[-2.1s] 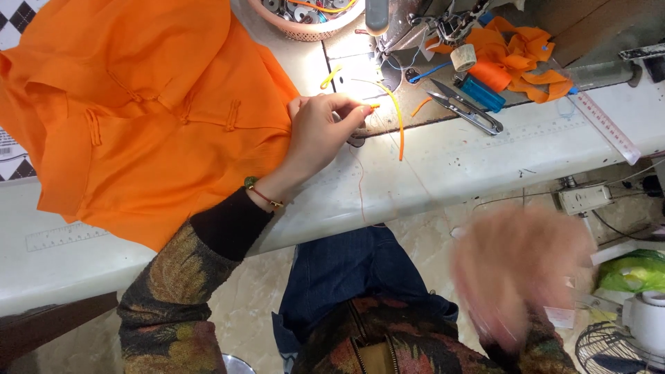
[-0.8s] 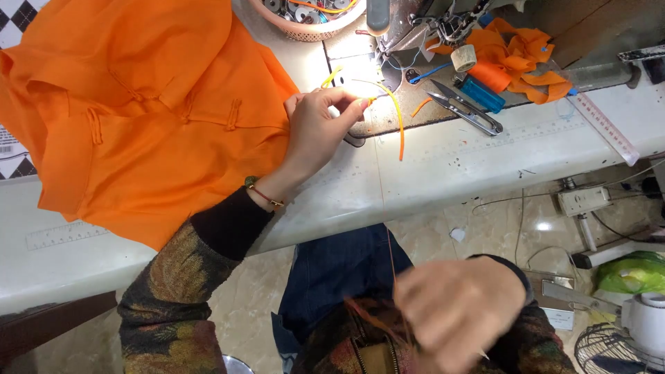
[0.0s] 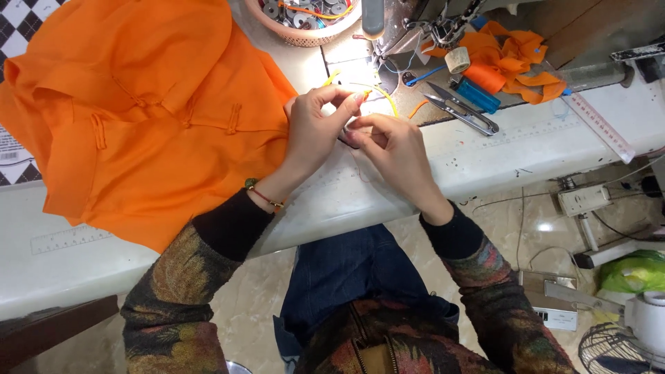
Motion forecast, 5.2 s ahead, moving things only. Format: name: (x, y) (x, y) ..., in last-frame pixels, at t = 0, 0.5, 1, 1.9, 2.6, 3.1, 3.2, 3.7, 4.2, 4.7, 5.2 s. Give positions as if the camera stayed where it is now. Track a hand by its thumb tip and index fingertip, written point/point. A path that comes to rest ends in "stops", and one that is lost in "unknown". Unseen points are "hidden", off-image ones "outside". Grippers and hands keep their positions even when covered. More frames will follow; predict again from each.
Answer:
small folded orange fabric cord: (365, 95) (364, 95) (364, 98) (369, 102) (375, 104) (377, 104) (378, 106) (378, 103) (380, 106) (374, 100) (375, 101)
sewing needle with orange thread: (348, 127) (341, 193) (323, 231) (375, 107) (384, 106) (390, 102) (392, 103) (385, 105) (389, 104) (381, 111) (376, 107)
left hand: (361, 95)/(365, 109) (360, 96)/(361, 107) (360, 97)/(361, 110) (368, 101)/(371, 109) (371, 105)/(373, 114) (372, 106)/(375, 115) (374, 107)/(378, 115) (371, 106)/(374, 114) (376, 112)/(379, 118) (369, 106)/(374, 109) (373, 107)/(376, 105)
right hand: (351, 137)/(351, 122) (337, 212)/(332, 218) (332, 238)/(334, 238) (377, 108)/(377, 109) (390, 104)/(386, 101) (400, 102)/(393, 106) (401, 99)/(395, 102) (389, 107)/(386, 105) (392, 106)/(387, 103) (386, 113)/(382, 112) (377, 108)/(383, 105)

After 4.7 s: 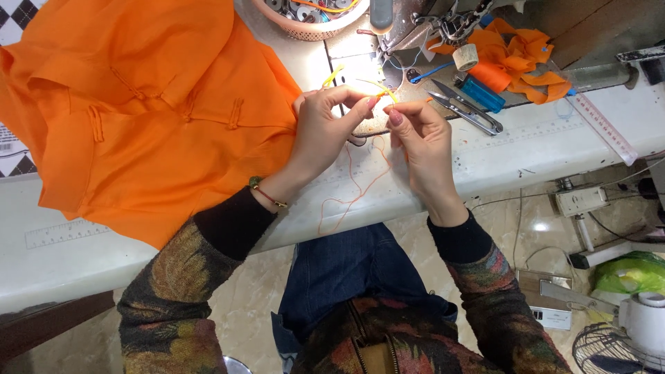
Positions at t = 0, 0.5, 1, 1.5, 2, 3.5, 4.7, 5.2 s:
small folded orange fabric cord: (378, 97) (380, 97) (382, 98) (378, 97) (376, 95) (367, 89) (304, 52) (299, 50)
sewing needle with orange thread: (386, 108) (381, 104) (383, 103) (384, 106) (388, 101) (355, 161) hidden hidden
left hand: (373, 103)/(378, 106) (378, 104)/(381, 102) (379, 104)/(380, 103) (378, 103)/(378, 107) (375, 98)/(376, 104) (363, 91)/(367, 97) (301, 58)/(309, 59) (294, 56)/(304, 60)
right hand: (391, 110)/(386, 109) (382, 105)/(387, 102) (385, 100)/(388, 100) (387, 104)/(387, 107) (395, 101)/(388, 98) (352, 165)/(341, 162) unknown

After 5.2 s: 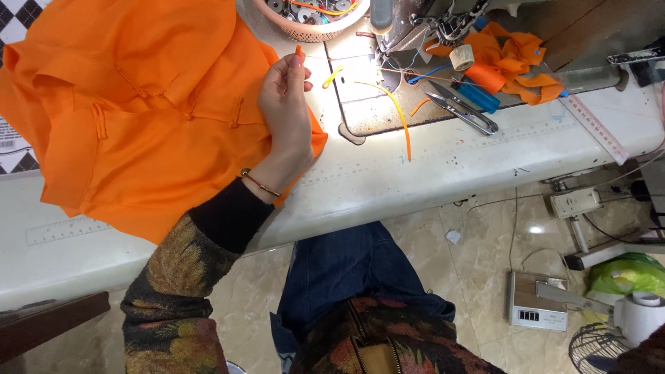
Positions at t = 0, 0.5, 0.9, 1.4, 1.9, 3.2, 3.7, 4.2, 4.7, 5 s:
small folded orange fabric cord: (299, 52) (349, 78) (374, 103) (372, 113) (379, 111) (370, 116) (377, 115) (380, 116) (377, 112) (376, 112)
sewing needle with orange thread: hidden (508, 144) (393, 105) (391, 112) (393, 115) (388, 117) (386, 118) (388, 118) (389, 124) (384, 118)
left hand: (294, 58)/(304, 62) (346, 78)/(352, 96) (368, 99)/(371, 110) (385, 122)/(387, 113) (382, 113)/(389, 113) (382, 118)/(387, 114) (382, 111)/(390, 107) (382, 122)/(385, 114) stops

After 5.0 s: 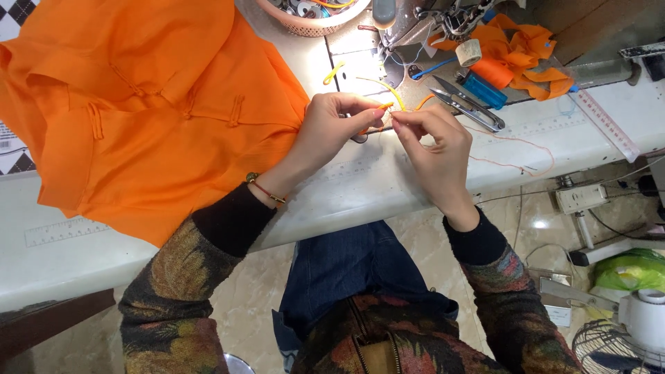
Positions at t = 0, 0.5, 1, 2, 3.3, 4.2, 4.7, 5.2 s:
small folded orange fabric cord: (382, 108) (383, 107) (383, 108) (386, 109) (387, 110) (377, 101) (371, 90) (372, 89)
sewing needle with orange thread: (391, 114) (391, 115) (390, 115) (388, 117) (391, 116) (410, 162) (376, 118) (368, 114)
left hand: (385, 114)/(387, 108) (385, 116)/(387, 107) (384, 115)/(386, 109) (384, 117)/(387, 112) (385, 115)/(389, 112) (376, 110)/(381, 114) (372, 95)/(375, 98) (370, 93)/(374, 94)
right hand: (395, 122)/(393, 113) (396, 122)/(392, 111) (396, 125)/(393, 114) (389, 120)/(388, 116) (390, 119)/(395, 111) (453, 229)/(451, 252) (379, 122)/(389, 113) (369, 120)/(366, 122)

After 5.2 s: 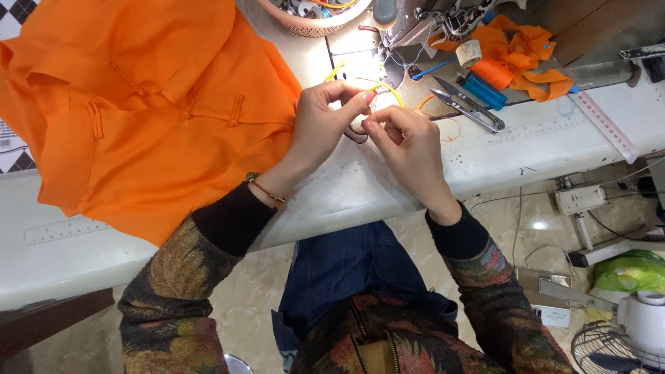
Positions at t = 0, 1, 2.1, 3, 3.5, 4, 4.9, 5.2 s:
small folded orange fabric cord: (372, 90) (365, 81) (365, 82) (359, 77) (362, 83) (359, 81) (377, 98) (378, 99)
sewing needle with orange thread: (368, 115) (388, 102) (370, 193) (386, 103) (361, 129) (357, 150) (388, 96) (388, 100)
left hand: (370, 95)/(374, 96) (368, 86)/(374, 91) (363, 87)/(367, 94) (358, 83)/(363, 94) (362, 88)/(365, 98) (359, 87)/(363, 97) (375, 99)/(377, 108) (375, 101)/(379, 108)
right hand: (369, 121)/(366, 124) (384, 114)/(390, 96) (381, 265)/(389, 278) (379, 117)/(383, 103) (365, 130)/(354, 129) (359, 153)/(352, 155) (386, 93)/(388, 99) (387, 98)/(382, 86)

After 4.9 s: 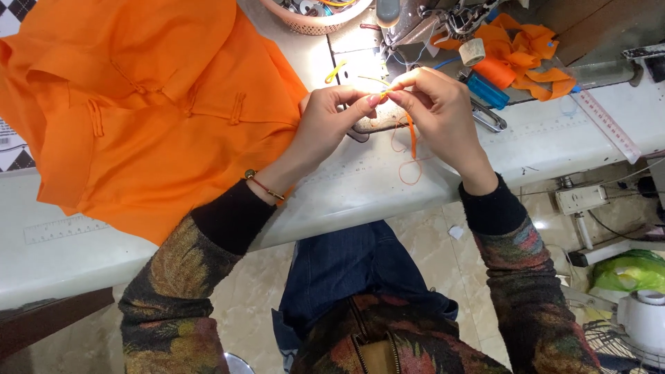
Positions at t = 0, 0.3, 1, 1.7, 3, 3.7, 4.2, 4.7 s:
sewing needle with orange thread: (393, 93) (393, 97) (391, 102) (395, 104) stops
left hand: (380, 97)/(382, 106) (380, 99)/(384, 106) (380, 101)/(386, 115) stops
right hand: (391, 91)/(393, 96) (392, 96)/(387, 83) (391, 101)/(387, 94) (396, 100)/(393, 96) (408, 106)/(404, 104) (406, 105)/(403, 104) stops

